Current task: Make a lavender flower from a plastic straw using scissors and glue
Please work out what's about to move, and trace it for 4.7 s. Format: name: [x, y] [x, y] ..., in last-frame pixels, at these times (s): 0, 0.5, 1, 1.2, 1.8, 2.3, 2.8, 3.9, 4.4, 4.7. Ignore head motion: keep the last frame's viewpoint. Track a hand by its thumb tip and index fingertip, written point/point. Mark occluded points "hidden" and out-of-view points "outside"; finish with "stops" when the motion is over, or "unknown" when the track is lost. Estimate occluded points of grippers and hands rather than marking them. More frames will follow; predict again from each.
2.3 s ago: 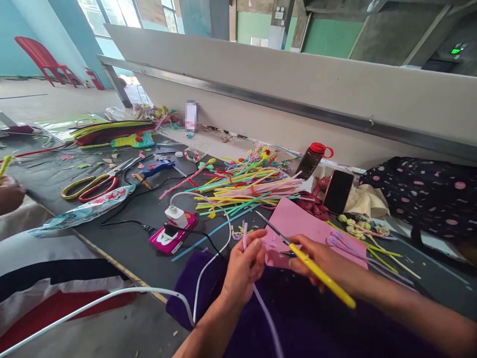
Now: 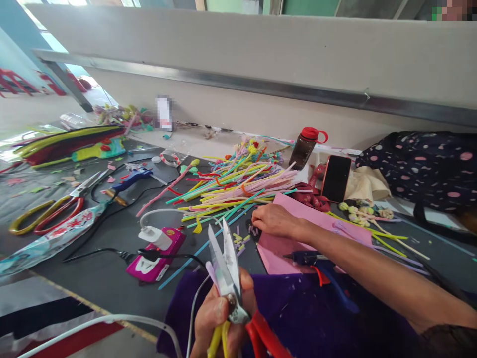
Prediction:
scissors with yellow and red handles: [235, 310] [235, 309] [234, 307] [235, 306] [245, 292] [263, 281] [313, 274] [417, 299] [374, 306] [344, 329]
lavender plastic straw: [215, 278] [212, 277] [211, 275] [212, 274] [225, 278] [259, 325] [301, 332] [298, 350] [256, 351] [260, 351]
left hand: [228, 302]/[249, 293] [224, 304]/[242, 280] [224, 303]/[239, 276] [224, 300]/[238, 286] [239, 277]/[256, 265] [260, 258]/[261, 239] [313, 257]/[306, 234] [295, 279]/[317, 289] [259, 292]/[258, 280] [263, 295]/[260, 273]
right hand: [256, 224]/[255, 226] [252, 211]/[246, 212] [242, 211]/[238, 212] [241, 213]/[240, 215] [259, 231]/[257, 233] [292, 320]/[280, 274] [329, 319]/[328, 244] [444, 353]/[370, 249] outside/[338, 266] outside/[318, 292]

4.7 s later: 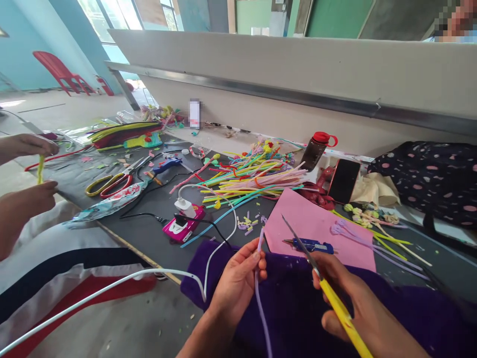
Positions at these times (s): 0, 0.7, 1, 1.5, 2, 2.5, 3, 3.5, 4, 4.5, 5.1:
scissors with yellow and red handles: [325, 285] [297, 288] [292, 285] [293, 282] [291, 274] [289, 271] [301, 287] [297, 293] [296, 290] [295, 280] [298, 291]
lavender plastic straw: [258, 291] [255, 294] [253, 295] [262, 299] [259, 301] [260, 306] [256, 305] [259, 304] [258, 303] [259, 308] [259, 303]
left hand: [264, 255]/[263, 242] [267, 258]/[271, 252] [265, 258]/[268, 251] [265, 275]/[271, 284] [264, 270]/[271, 277] [267, 269]/[274, 278] [264, 269]/[271, 277] [269, 271]/[277, 273] [269, 270]/[277, 273] [267, 274]/[276, 285] [266, 268]/[274, 277]
right hand: [322, 314]/[309, 260] [296, 308]/[287, 282] [287, 299]/[282, 280] [284, 292]/[277, 279] [282, 285]/[277, 273] [278, 280]/[279, 279] [291, 296]/[290, 289] [287, 306]/[287, 295] [286, 299]/[286, 296] [286, 288]/[284, 287] [293, 313]/[289, 294]

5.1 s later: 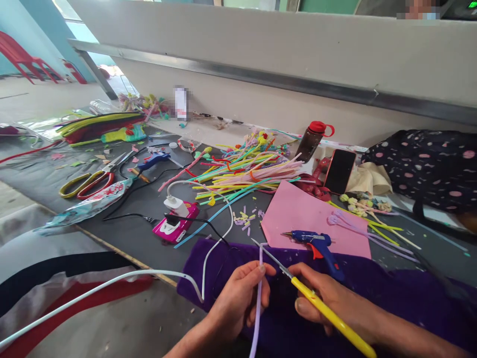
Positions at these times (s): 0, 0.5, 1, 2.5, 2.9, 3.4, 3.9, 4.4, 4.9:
scissors with yellow and red handles: [300, 286] [299, 290] [296, 283] [298, 291] [291, 273] [290, 271] [289, 271] [302, 279] [299, 292]
left hand: [265, 265]/[274, 273] [266, 263]/[275, 272] [265, 273]/[274, 287] [264, 270]/[274, 278] [264, 268]/[272, 279] [264, 269]/[271, 277] [263, 268]/[271, 277] [259, 269]/[269, 275] [267, 270]/[277, 268]
right hand: [295, 309]/[290, 289] [293, 310]/[289, 294] [290, 300]/[285, 289] [290, 296]/[286, 298] [287, 285]/[280, 276] [288, 287]/[279, 276] [289, 287]/[279, 276] [292, 291]/[289, 284] [293, 315]/[290, 298]

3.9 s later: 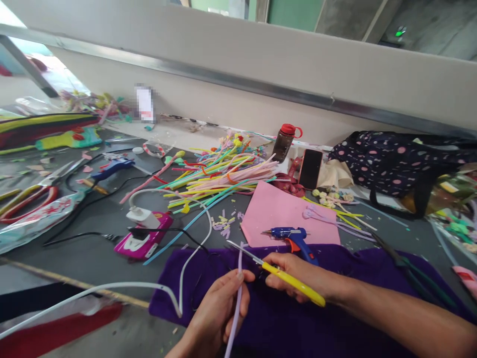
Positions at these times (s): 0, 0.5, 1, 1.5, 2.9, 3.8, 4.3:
scissors with yellow and red handles: [270, 270] [282, 275] [279, 288] [277, 285] [279, 289] [276, 276] [285, 288]
lavender plastic straw: [238, 303] [235, 310] [238, 309] [235, 308] [237, 302] [240, 292] [239, 289]
left hand: [245, 270]/[254, 278] [241, 272]/[251, 277] [249, 272]/[259, 269] [246, 272]/[257, 269] [248, 267]/[259, 274] [248, 267]/[256, 279] [245, 265]/[254, 275]
right hand: [271, 285]/[261, 276] [272, 288]/[270, 282] [274, 312]/[272, 295] [274, 302]/[270, 293] [274, 307]/[272, 297] [268, 290]/[268, 286] [279, 309]/[281, 297]

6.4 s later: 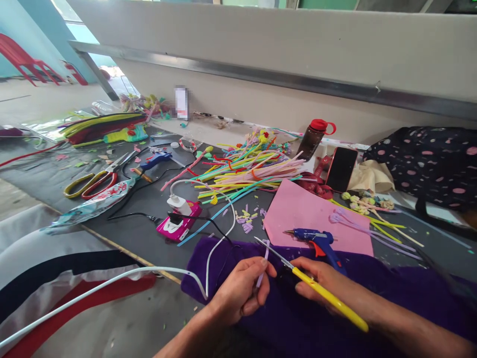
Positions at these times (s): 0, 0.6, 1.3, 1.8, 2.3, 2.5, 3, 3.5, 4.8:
scissors with yellow and red handles: [301, 276] [300, 271] [303, 288] [300, 273] [307, 289] [303, 289] [303, 286] [301, 278] [307, 285]
lavender plastic straw: [263, 266] [262, 266] [264, 265] [265, 257] [264, 258] [264, 258] [264, 254] stops
right hand: [294, 293]/[291, 283] [292, 283]/[290, 279] [295, 302]/[292, 292] [290, 287]/[288, 280] [300, 306]/[299, 297] [295, 307]/[294, 295] [297, 301]/[290, 289] [292, 292]/[291, 288] [297, 299]/[294, 293]

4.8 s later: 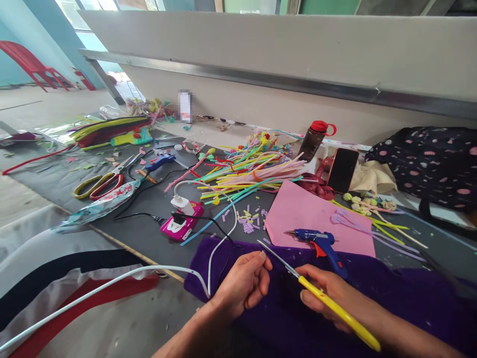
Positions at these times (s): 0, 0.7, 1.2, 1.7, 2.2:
scissors with yellow and red handles: [307, 284] [375, 297] [415, 304] [400, 277] [394, 271]
left hand: [266, 253]/[271, 269] [284, 262]/[289, 285] [302, 282]/[300, 295] [296, 294]/[300, 275] [293, 274]/[298, 261]

